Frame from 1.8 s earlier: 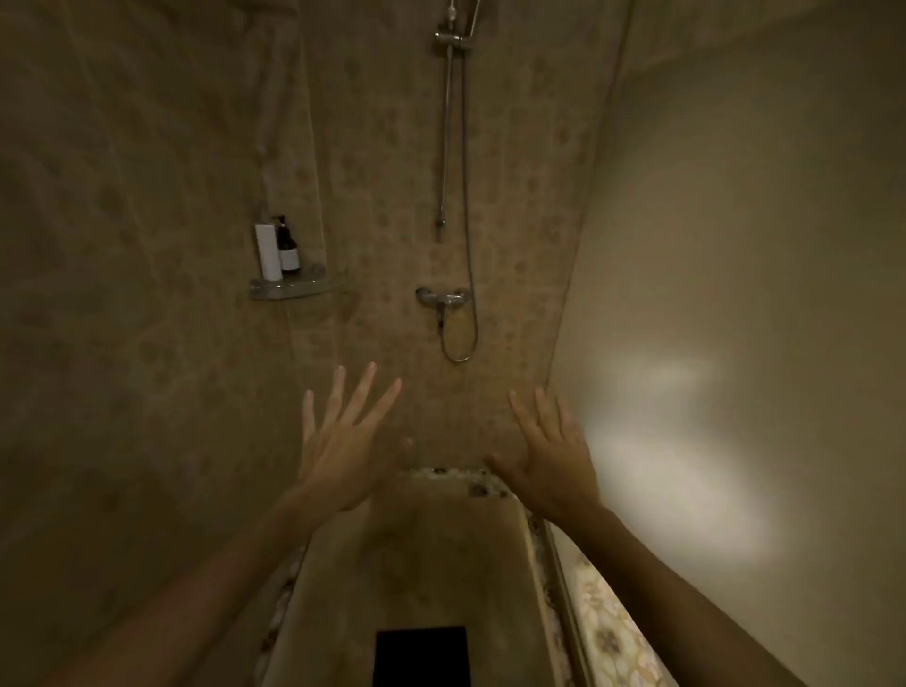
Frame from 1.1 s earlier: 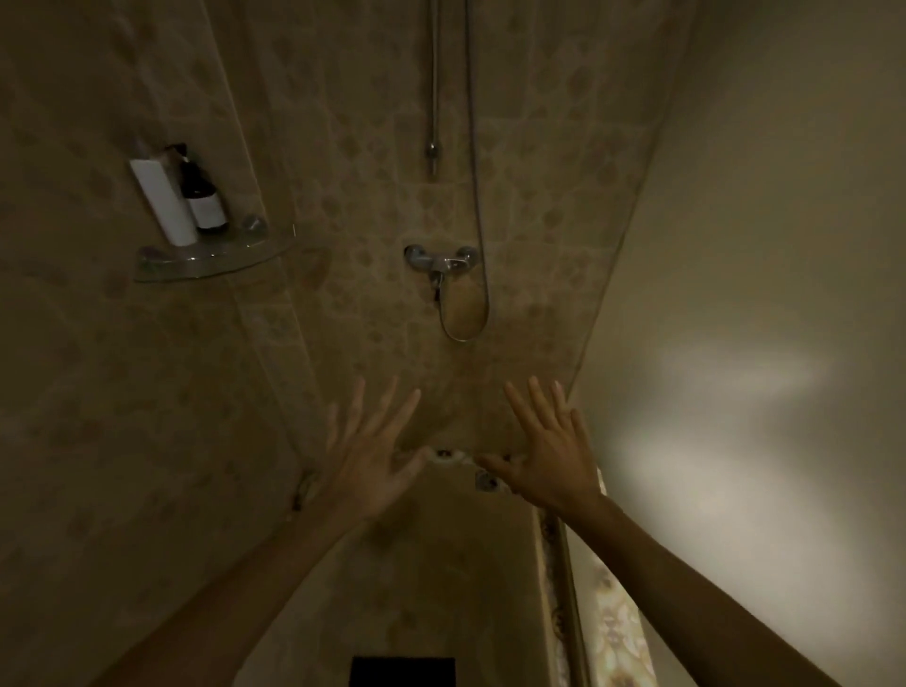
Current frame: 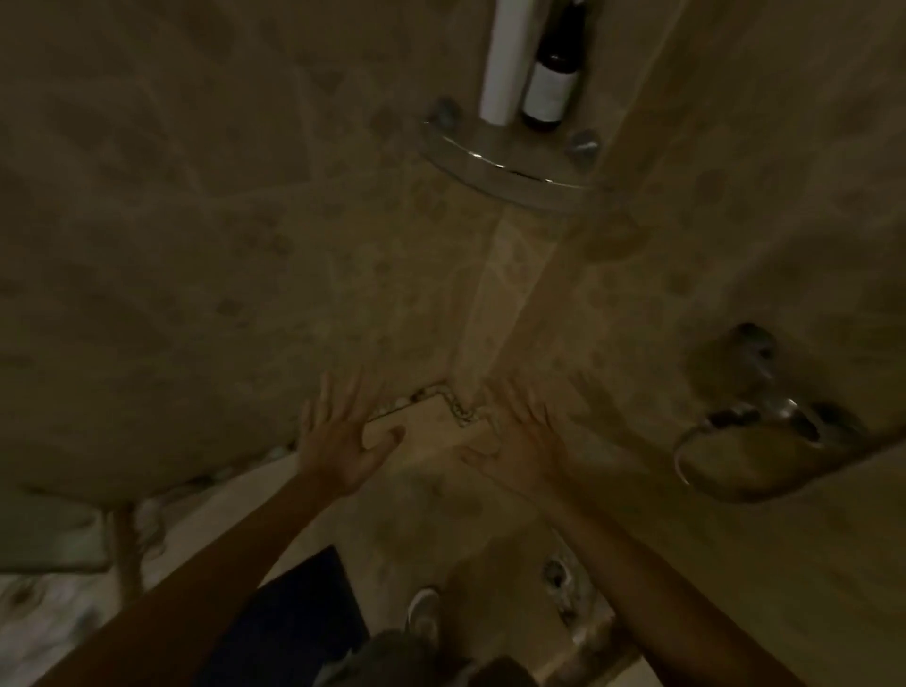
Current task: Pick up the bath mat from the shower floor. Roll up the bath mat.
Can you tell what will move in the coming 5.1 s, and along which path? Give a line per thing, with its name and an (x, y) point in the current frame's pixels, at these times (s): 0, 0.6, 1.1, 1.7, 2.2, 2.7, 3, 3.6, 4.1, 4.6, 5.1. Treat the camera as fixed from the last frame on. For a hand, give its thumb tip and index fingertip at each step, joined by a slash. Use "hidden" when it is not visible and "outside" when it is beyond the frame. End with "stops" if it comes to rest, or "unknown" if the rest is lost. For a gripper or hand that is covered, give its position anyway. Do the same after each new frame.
black rubber bath mat: (290, 635) (290, 635) (290, 635) (290, 635) (290, 635) (290, 635) (303, 649) (294, 646) (291, 648) stops
left hand: (400, 428)/(376, 375) (195, 541)/(128, 541) (247, 643)/(194, 683) (301, 672)/outside (320, 643)/(288, 654) (348, 622)/(319, 626) (360, 624)/(340, 628) (352, 641)/(327, 632) (345, 627)/(326, 634) (349, 645)/(321, 637) (334, 644)/(316, 632)
right hand: (454, 447)/(486, 378) (247, 490)/(217, 426) (278, 574)/(221, 563) (313, 608)/(257, 627) (331, 582)/(297, 610) (338, 570)/(322, 592) (334, 572)/(325, 579) (314, 579)/(318, 590) (317, 578)/(314, 588) (318, 585)/(309, 594) (308, 592)/(303, 598)

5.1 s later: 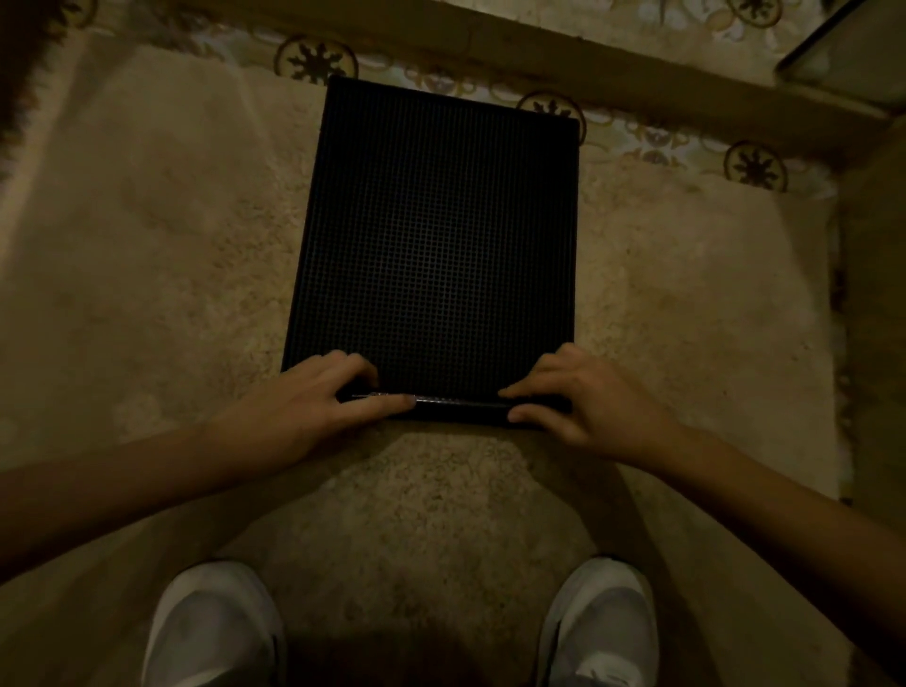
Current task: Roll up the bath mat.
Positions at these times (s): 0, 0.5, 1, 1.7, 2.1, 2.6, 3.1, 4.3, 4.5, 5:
black rubber bath mat: (439, 255) (442, 250) (440, 243) (441, 232) (443, 223) (445, 219) (444, 204) (447, 190) (449, 187) (451, 172)
left hand: (351, 409)/(409, 384) (380, 402)/(413, 360) (383, 379)/(396, 351) (407, 342)/(397, 313) (413, 303)/(392, 290) (433, 287)/(406, 272) (431, 252)/(402, 261) (428, 199)/(411, 204) (423, 192)/(405, 205) (442, 169)/(416, 166)
right hand: (513, 410)/(501, 388) (518, 385)/(507, 364) (496, 391)/(508, 359) (502, 352)/(506, 324) (466, 321)/(490, 303) (470, 274)/(493, 277) (467, 243)/(484, 261) (481, 210)/(496, 216) (480, 208)/(493, 208) (486, 161)/(498, 166)

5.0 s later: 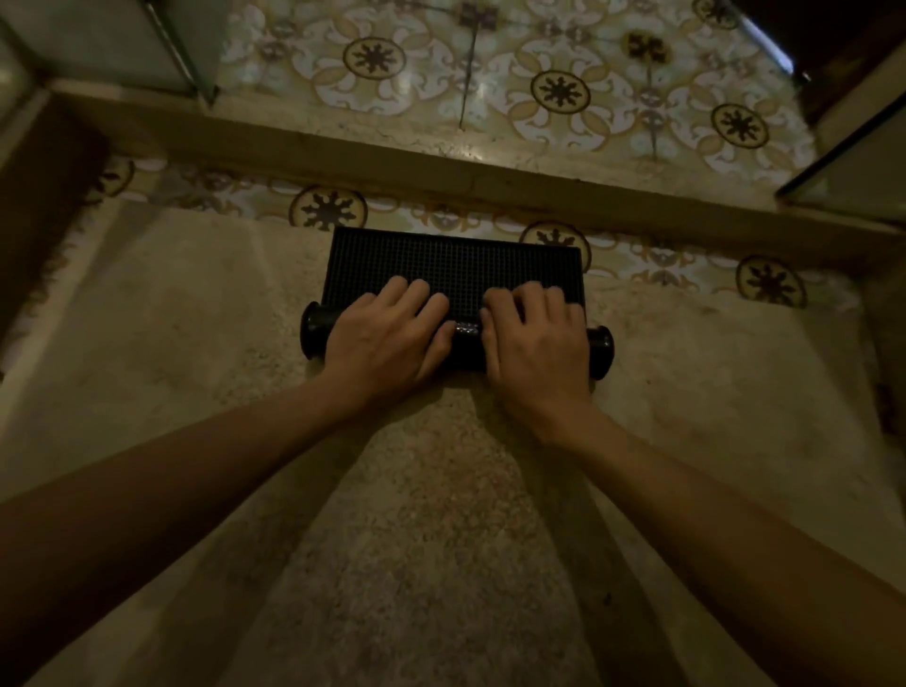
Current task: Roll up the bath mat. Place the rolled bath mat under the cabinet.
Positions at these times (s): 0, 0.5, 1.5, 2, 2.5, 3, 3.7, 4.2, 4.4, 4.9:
black rubber bath mat: (459, 305) (461, 287) (466, 245) (463, 268) (476, 238) hidden hidden hidden hidden hidden
left hand: (449, 320)/(423, 314) (449, 299)/(422, 286) (453, 202)/(430, 220) (442, 297)/(428, 235) (416, 290)/(410, 184) unknown
right hand: (494, 310)/(507, 309) (488, 270)/(503, 285) (484, 201)/(510, 223) (493, 318)/(503, 242) (548, 302)/(541, 197) unknown

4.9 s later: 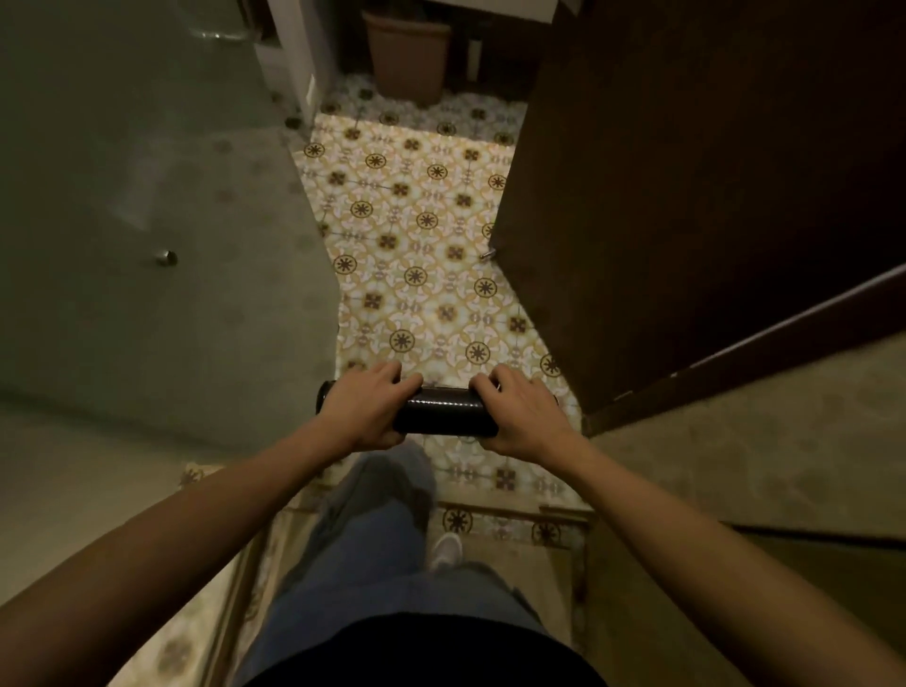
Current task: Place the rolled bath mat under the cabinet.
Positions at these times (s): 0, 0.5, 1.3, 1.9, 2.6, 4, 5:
black rubber bath mat: (442, 411) (437, 220) (385, 51) outside outside (218, 45) (217, 39)
left hand: (400, 435)/(411, 389) (409, 238)/(407, 214) (369, 65)/(360, 50) (265, 7)/outside outside (208, 48)/(212, 40) (207, 46)/(213, 24)
right hand: (480, 438)/(480, 394) (469, 237)/(462, 206) (410, 57)/(400, 41) outside outside (229, 52)/(229, 43) (227, 48)/(226, 29)

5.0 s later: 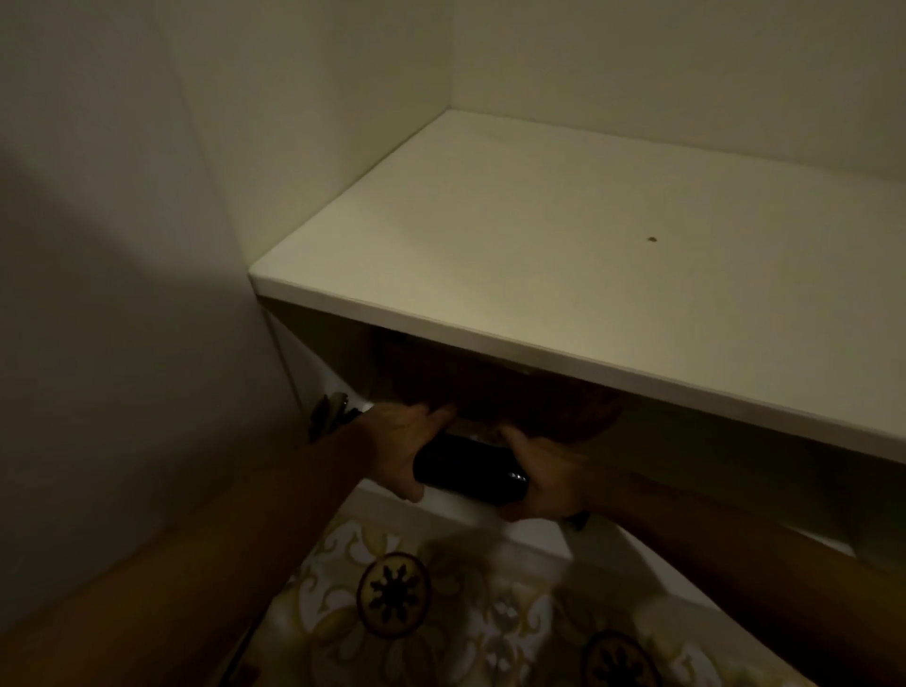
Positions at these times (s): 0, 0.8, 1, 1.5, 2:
black rubber bath mat: (460, 465) (469, 447) (468, 451) (463, 466) (467, 459)
left hand: (420, 491)/(451, 403) (413, 455)/(457, 397) (408, 469)/(447, 406) (416, 490)/(447, 411) (446, 510)/(462, 399)
right hand: (498, 514)/(493, 424) (519, 483)/(499, 423) (514, 492)/(499, 421) (509, 514)/(489, 419) (509, 537)/(493, 434)

